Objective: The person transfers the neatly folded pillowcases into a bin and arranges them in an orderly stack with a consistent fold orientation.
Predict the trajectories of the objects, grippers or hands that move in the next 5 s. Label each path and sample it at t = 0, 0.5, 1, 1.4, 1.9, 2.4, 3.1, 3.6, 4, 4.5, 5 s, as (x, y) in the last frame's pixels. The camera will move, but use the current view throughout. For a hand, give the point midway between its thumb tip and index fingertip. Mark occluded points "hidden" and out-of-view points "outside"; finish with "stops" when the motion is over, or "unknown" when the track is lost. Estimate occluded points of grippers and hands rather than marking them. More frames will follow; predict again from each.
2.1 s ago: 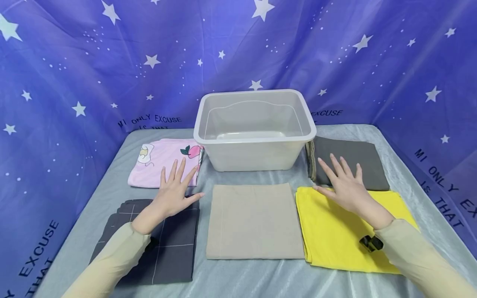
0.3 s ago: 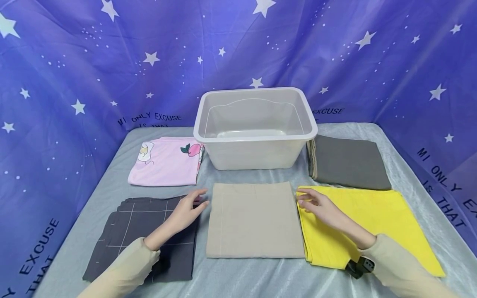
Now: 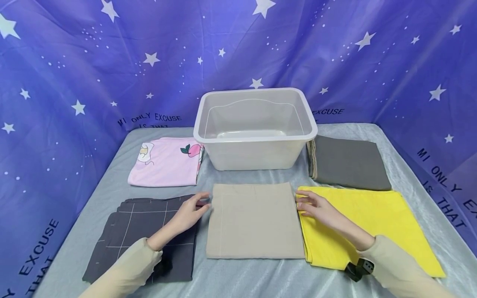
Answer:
folded beige pillowcase: (254, 219) (254, 219) (254, 219) (254, 219) (254, 220) (254, 219) (254, 214) (255, 208) (257, 202) (258, 196) (259, 190)
left hand: (213, 200) (215, 201) (217, 202) (220, 205) (219, 206) (219, 206) (217, 201) (216, 194) (215, 188) (214, 181) (212, 175)
right hand: (301, 199) (297, 201) (294, 202) (295, 202) (293, 204) (293, 203) (295, 197) (297, 189) (303, 182) (309, 176) (312, 169)

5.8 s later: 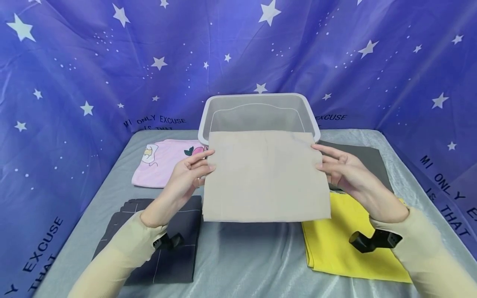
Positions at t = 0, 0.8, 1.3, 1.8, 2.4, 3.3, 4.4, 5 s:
folded beige pillowcase: (265, 175) (265, 156) (264, 144) (263, 132) (261, 122) (261, 116) (259, 117) (260, 120)
left hand: (216, 159) (220, 141) (222, 129) (223, 119) (223, 110) (225, 104) (226, 105) (226, 108)
right hand: (318, 156) (314, 138) (309, 124) (307, 113) (304, 104) (301, 99) unknown

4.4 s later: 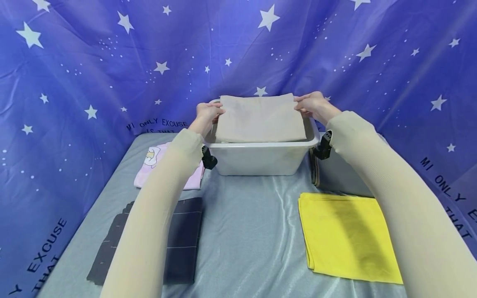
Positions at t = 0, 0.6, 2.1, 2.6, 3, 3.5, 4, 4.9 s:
folded beige pillowcase: (259, 119) (260, 122) (254, 137) stops
left hand: (226, 108) (226, 110) (245, 123) (259, 144) (272, 159) (285, 173) (294, 186) (300, 203)

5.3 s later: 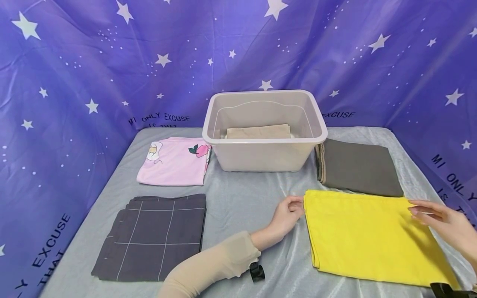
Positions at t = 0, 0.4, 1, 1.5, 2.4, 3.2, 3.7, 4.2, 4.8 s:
left hand: (309, 207) (311, 210) (314, 213) (314, 217) (318, 219) (322, 220) stops
right hand: (418, 208) (422, 208) (427, 213) stops

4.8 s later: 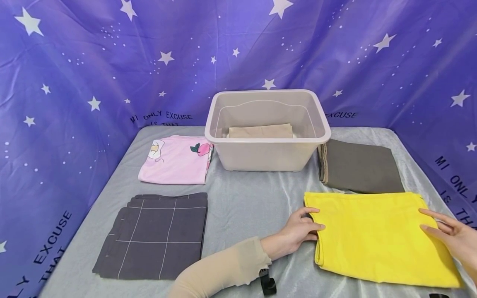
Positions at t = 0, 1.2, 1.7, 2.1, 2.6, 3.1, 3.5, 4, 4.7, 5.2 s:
folded yellow pillowcase: (373, 236) (349, 224) (338, 220) (328, 217) (316, 215) (302, 213) (293, 212) (286, 209) (281, 204) (280, 198)
left hand: (327, 221) (303, 211) (293, 207) (283, 204) (270, 202) (256, 201) (247, 200) (239, 199) (230, 193) (224, 186)
right hand: (431, 211) (401, 204) (387, 202) (378, 200) (367, 197) (355, 197) (346, 196) (340, 193) (339, 189) (340, 182)

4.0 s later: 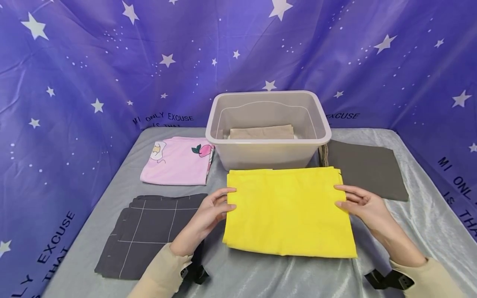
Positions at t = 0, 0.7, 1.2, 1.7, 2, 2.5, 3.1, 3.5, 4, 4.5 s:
folded yellow pillowcase: (286, 210) (280, 205) (279, 198) (279, 189) (279, 183) (276, 167) (275, 152) (274, 143) (273, 134) (271, 124)
left hand: (239, 199) (230, 194) (225, 187) (221, 178) (219, 171) (217, 157) (219, 141) (220, 132) (221, 122) (222, 114)
right hand: (340, 195) (340, 190) (340, 183) (343, 174) (344, 166) (341, 148) (335, 133) (331, 125) (328, 115) (322, 107)

